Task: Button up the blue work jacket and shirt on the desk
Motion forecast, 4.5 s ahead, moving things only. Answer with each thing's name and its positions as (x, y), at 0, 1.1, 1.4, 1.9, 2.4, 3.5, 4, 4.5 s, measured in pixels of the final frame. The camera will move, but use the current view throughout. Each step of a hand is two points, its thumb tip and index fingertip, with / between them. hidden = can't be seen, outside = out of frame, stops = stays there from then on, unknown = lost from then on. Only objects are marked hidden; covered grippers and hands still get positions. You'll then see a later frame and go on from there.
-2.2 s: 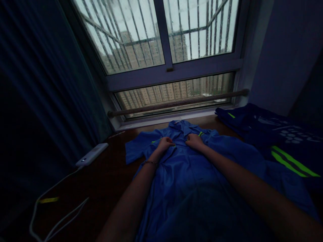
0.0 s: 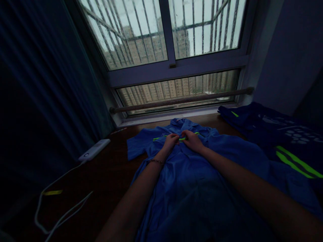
right hand: (184, 139)/(182, 135) (184, 138)/(181, 134) (186, 138)/(179, 134) (186, 140)/(179, 135) (183, 139)/(184, 137) (188, 149)/(188, 147) (194, 141)/(189, 140) (192, 142)/(191, 146)

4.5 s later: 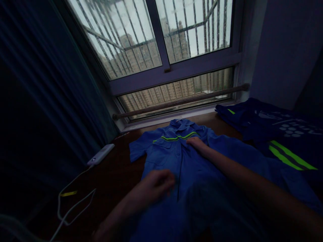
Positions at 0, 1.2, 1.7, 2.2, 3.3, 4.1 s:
blue short-sleeved work shirt with neon stripe: (184, 168) (186, 163) (187, 163) (188, 164) (187, 163) (186, 161)
left hand: (173, 182)/(175, 188) (183, 145)/(181, 143) (183, 140)/(182, 142) (182, 142)/(178, 139) (181, 141)/(180, 137) (181, 152)/(182, 152)
right hand: (188, 141)/(187, 145) (185, 137)/(184, 137) (185, 142)/(183, 139) (184, 144)/(182, 140) (182, 140)/(181, 141) (184, 155)/(189, 152)

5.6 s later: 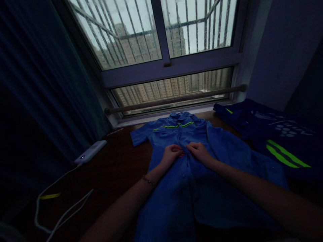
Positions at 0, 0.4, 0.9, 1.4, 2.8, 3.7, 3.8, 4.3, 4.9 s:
blue short-sleeved work shirt with neon stripe: (187, 159) (187, 159) (187, 158) (187, 158) (188, 146) stops
left hand: (184, 151)/(182, 150) (184, 148)/(183, 150) (183, 152)/(179, 147) (183, 154)/(180, 147) (184, 150)/(179, 151) (186, 165)/(182, 166) (187, 166)/(183, 166) (185, 159)/(182, 158) (187, 162)/(184, 160)
right hand: (187, 146)/(189, 154) (188, 151)/(186, 149) (186, 154)/(186, 149) (185, 147)/(188, 154) (191, 160)/(192, 156) (194, 151)/(193, 154) (192, 157)/(190, 158) (187, 158)/(188, 156) (187, 155)/(189, 162)

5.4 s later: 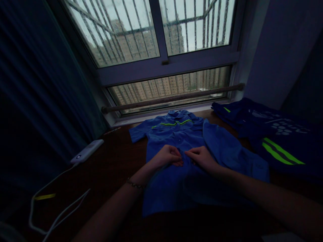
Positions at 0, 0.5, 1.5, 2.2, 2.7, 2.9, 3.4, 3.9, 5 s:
left hand: (184, 160)/(181, 158) (186, 152)/(182, 151) (185, 154)/(179, 148) (188, 156)/(182, 150) (176, 145)/(173, 143) (177, 158)/(173, 160) (182, 148)/(185, 154) (192, 169)/(189, 161) (182, 166)/(183, 164)
right hand: (185, 152)/(187, 159) (186, 157)/(186, 155) (183, 157)/(187, 153) (187, 148)/(191, 154) (180, 182)/(177, 170) (180, 182)/(178, 164) (186, 156)/(186, 156) (192, 142)/(193, 145) (183, 153)/(192, 163)

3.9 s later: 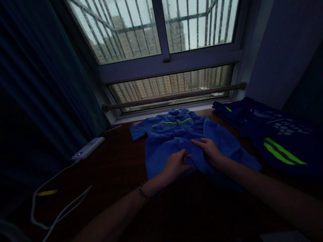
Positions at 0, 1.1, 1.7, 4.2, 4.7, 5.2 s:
left hand: (193, 168)/(190, 160) (183, 164)/(183, 162) (181, 157)/(183, 153) (189, 158)/(182, 151) (189, 161)/(186, 155) (190, 160)/(186, 155)
right hand: (193, 141)/(194, 144) (184, 151)/(193, 162) (186, 152)/(186, 156) unknown

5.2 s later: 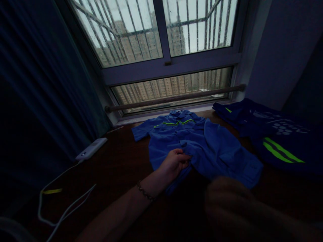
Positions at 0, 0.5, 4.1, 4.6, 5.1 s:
blue short-sleeved work shirt with neon stripe: (187, 142) (187, 142) (182, 154) (182, 152) (183, 151)
right hand: (203, 194)/(195, 193) (194, 157)/(192, 154) (226, 112)/(231, 111) unknown

